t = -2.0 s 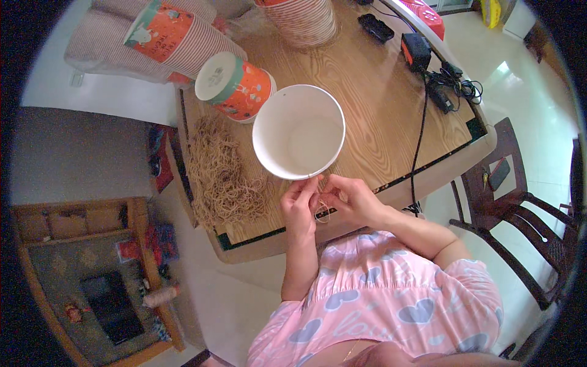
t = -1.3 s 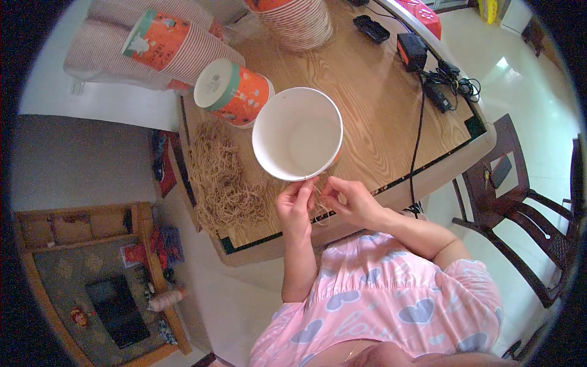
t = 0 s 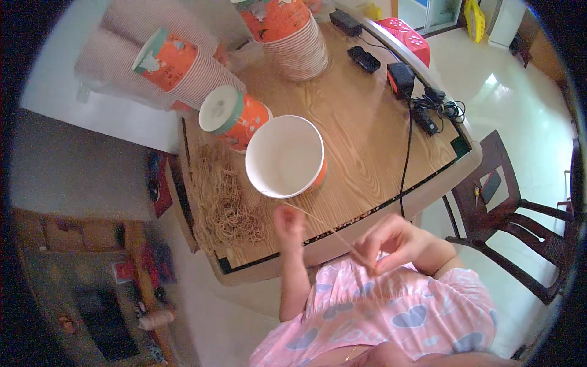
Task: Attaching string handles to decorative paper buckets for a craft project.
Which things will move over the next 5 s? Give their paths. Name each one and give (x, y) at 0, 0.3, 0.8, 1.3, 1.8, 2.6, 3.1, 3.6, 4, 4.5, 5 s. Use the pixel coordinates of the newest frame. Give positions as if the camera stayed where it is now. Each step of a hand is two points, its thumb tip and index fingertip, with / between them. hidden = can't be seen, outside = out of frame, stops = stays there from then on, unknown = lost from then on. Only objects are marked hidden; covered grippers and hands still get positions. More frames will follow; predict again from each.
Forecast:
orange paper bucket with white interior: (286, 157) (287, 157) (281, 179) (309, 191) (303, 187) (303, 187) (303, 187) (303, 187) (307, 188) (320, 204) (323, 205)
piece of jute string: (332, 231) (301, 259) (385, 205) (331, 202) (323, 209) (307, 202) (294, 204) (299, 203) (301, 188) (312, 207) (317, 206)
left hand: (299, 208)/(292, 209) (302, 179)/(325, 208) (260, 218)/(264, 233) (274, 206)/(271, 223) (334, 231)/(334, 222) (315, 242)/(318, 243) (305, 221)/(301, 217) (308, 215)/(305, 213) (322, 235)/(317, 230) (334, 256)/(334, 249) (336, 257)/(336, 249)
right hand: (377, 273)/(371, 272) (350, 328)/(347, 327) (466, 227)/(461, 227) (394, 254)/(394, 248) (333, 229)/(330, 219) (405, 43)/(407, 54) (347, 162)/(333, 154) (318, 225)/(317, 216) (337, 199)/(335, 196) (342, 237)/(337, 230) (339, 243)/(342, 238)

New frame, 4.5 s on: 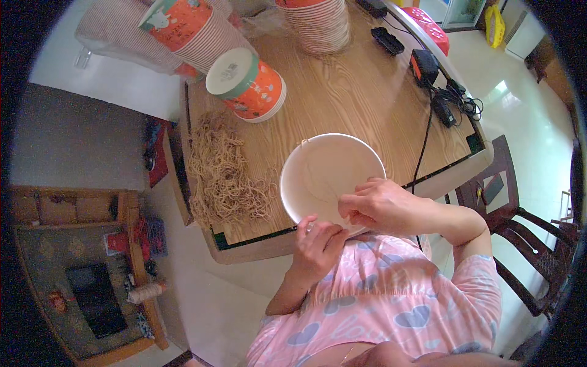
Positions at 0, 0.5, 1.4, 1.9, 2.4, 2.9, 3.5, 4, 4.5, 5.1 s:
orange paper bucket with white interior: (333, 183) (336, 184) (338, 168) (343, 166) (339, 168) (352, 184) (350, 187) (350, 187) (346, 176) (349, 169)
piece of jute string: (327, 185) (331, 184) (332, 171) (343, 166) (340, 162) (357, 171) (359, 179) (359, 180) (357, 175) (357, 167)
left hand: (343, 239)/(344, 232) (345, 240)/(347, 233) (333, 222)/(331, 215) (343, 210)/(331, 205) (340, 212)/(330, 204) (348, 240)/(342, 235) (341, 242)/(337, 239) (341, 242)/(338, 238) (342, 231)/(326, 230) (335, 223)/(326, 219)
right hand: (356, 221)/(352, 212) (351, 227)/(355, 221) (350, 202)/(336, 193) (348, 204)/(341, 200) (345, 200)/(344, 195) (355, 215)/(356, 211) (358, 228)/(339, 216) (351, 231)/(339, 219) (348, 227)/(331, 212) (341, 217)/(327, 206)

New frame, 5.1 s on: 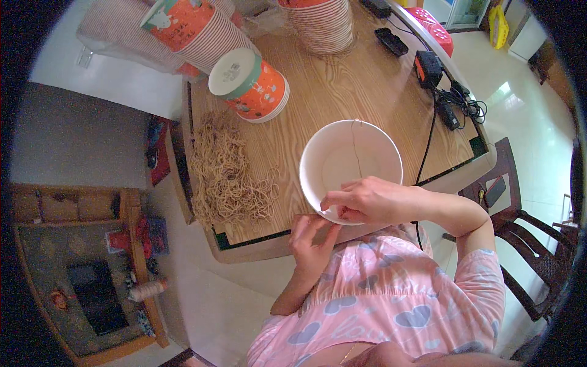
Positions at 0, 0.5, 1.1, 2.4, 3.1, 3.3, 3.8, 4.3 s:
orange paper bucket with white interior: (351, 171) (349, 176) (350, 177) (360, 190) (357, 186) stops
piece of jute string: (360, 170) (359, 175) (359, 175) (365, 185) (363, 183) (362, 182) (353, 182) (357, 182)
left hand: (337, 225)/(328, 220) (332, 229)/(322, 229) (323, 220)/(329, 235) (325, 228)/(334, 246) (333, 233)/(335, 232) (335, 238)/(336, 236) (333, 235)/(330, 224) (340, 239)/(333, 234)
right hand: (343, 219)/(329, 208) (349, 233)/(332, 219) (357, 228)/(332, 215) (346, 239)/(339, 227) stops

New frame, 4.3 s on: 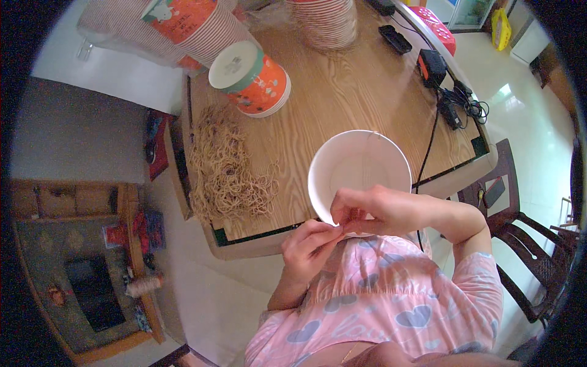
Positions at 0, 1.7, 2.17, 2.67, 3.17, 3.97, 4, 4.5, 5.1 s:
orange paper bucket with white interior: (360, 181) (358, 188) (357, 187) (357, 185) (358, 179) (364, 141) (367, 144) (382, 127) (391, 122)
piece of jute string: (360, 179) (368, 180) (367, 180) (366, 178) (359, 209) (365, 182) (369, 185) (402, 178) (394, 155)
left hand: (342, 237)/(335, 231) (332, 238)/(330, 232) (331, 236)/(324, 231) (339, 238)/(335, 233) (341, 233)/(348, 227) (361, 198)/(369, 196) (364, 196)/(374, 194) (373, 202)/(372, 207) (377, 157)/(390, 151)
right hand: (348, 235)/(343, 220) (345, 232)/(352, 223) (346, 232)/(350, 224) (346, 230)/(350, 224) (342, 269)/(329, 259) (357, 252)/(341, 243) (355, 258)/(338, 248) (400, 203)/(398, 196) (379, 197)/(377, 193)

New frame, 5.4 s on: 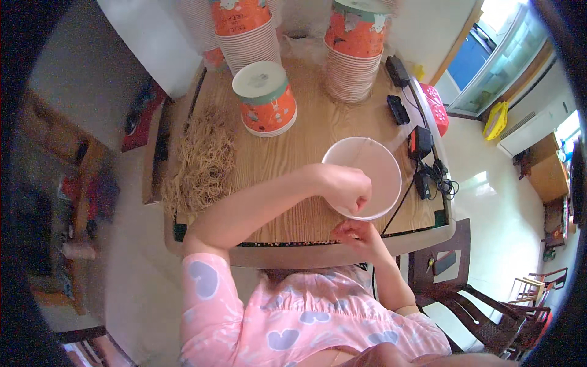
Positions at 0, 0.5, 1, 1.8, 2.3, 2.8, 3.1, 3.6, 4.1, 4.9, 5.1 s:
orange paper bucket with white interior: (361, 178) (329, 172) (340, 168) (353, 173) (352, 177) (339, 169) (334, 172) (326, 181) (315, 181) stops
piece of jute string: (359, 206) (335, 206) (321, 189) (325, 184) (320, 188) (306, 183) (298, 183) (315, 198) stops
left hand: (350, 210)/(351, 211) (333, 229)/(334, 223) (334, 220)/(337, 217) (338, 222)/(336, 215) (338, 222)/(339, 221) (329, 227)/(327, 222) (323, 224)/(322, 220) (311, 226)/(312, 222) (316, 249)/(316, 240) (310, 250)/(313, 241) (311, 248)/(313, 242)
right hand: (339, 238)/(338, 235) (340, 223)/(337, 220) (345, 220)/(346, 215) (335, 234)/(335, 225) (343, 236)/(345, 232) (336, 233)/(337, 230) (338, 229)/(338, 226) (332, 235)/(334, 229) (322, 239)/(323, 235) (325, 243)/(326, 239) (323, 244)/(327, 239)

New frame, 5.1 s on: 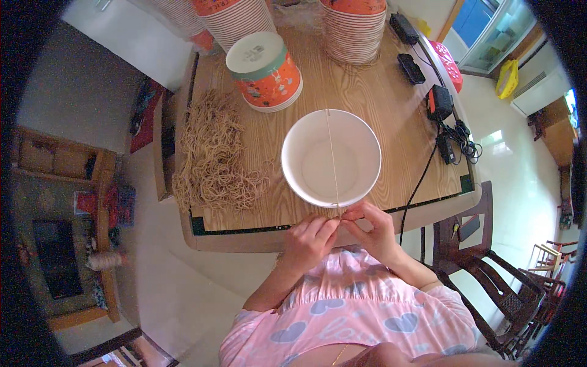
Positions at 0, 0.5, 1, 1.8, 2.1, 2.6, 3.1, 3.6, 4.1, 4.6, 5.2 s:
piece of jute string: (335, 178) (335, 178) (335, 177) (332, 178) (332, 179) (333, 178) (335, 177) (333, 177) (337, 177) (327, 168) (330, 188)
left hand: (334, 230)/(335, 224) (338, 219)/(339, 215) (339, 219)/(337, 215) (335, 222)/(340, 220) (336, 222)/(340, 221) (332, 220)/(335, 218) (332, 223)/(334, 220) (322, 199)/(318, 197) (324, 194)/(331, 184) (328, 207)/(329, 199) (321, 209)/(333, 199)
right hand: (346, 224)/(350, 219) (350, 221)/(352, 216) (352, 221)/(354, 215) (349, 224)/(352, 216) (351, 225)/(351, 217) (349, 220)/(347, 213) (342, 222)/(338, 216) (343, 224)/(342, 220) (340, 221)/(339, 216) (344, 217)/(342, 213) (337, 218)/(334, 216)

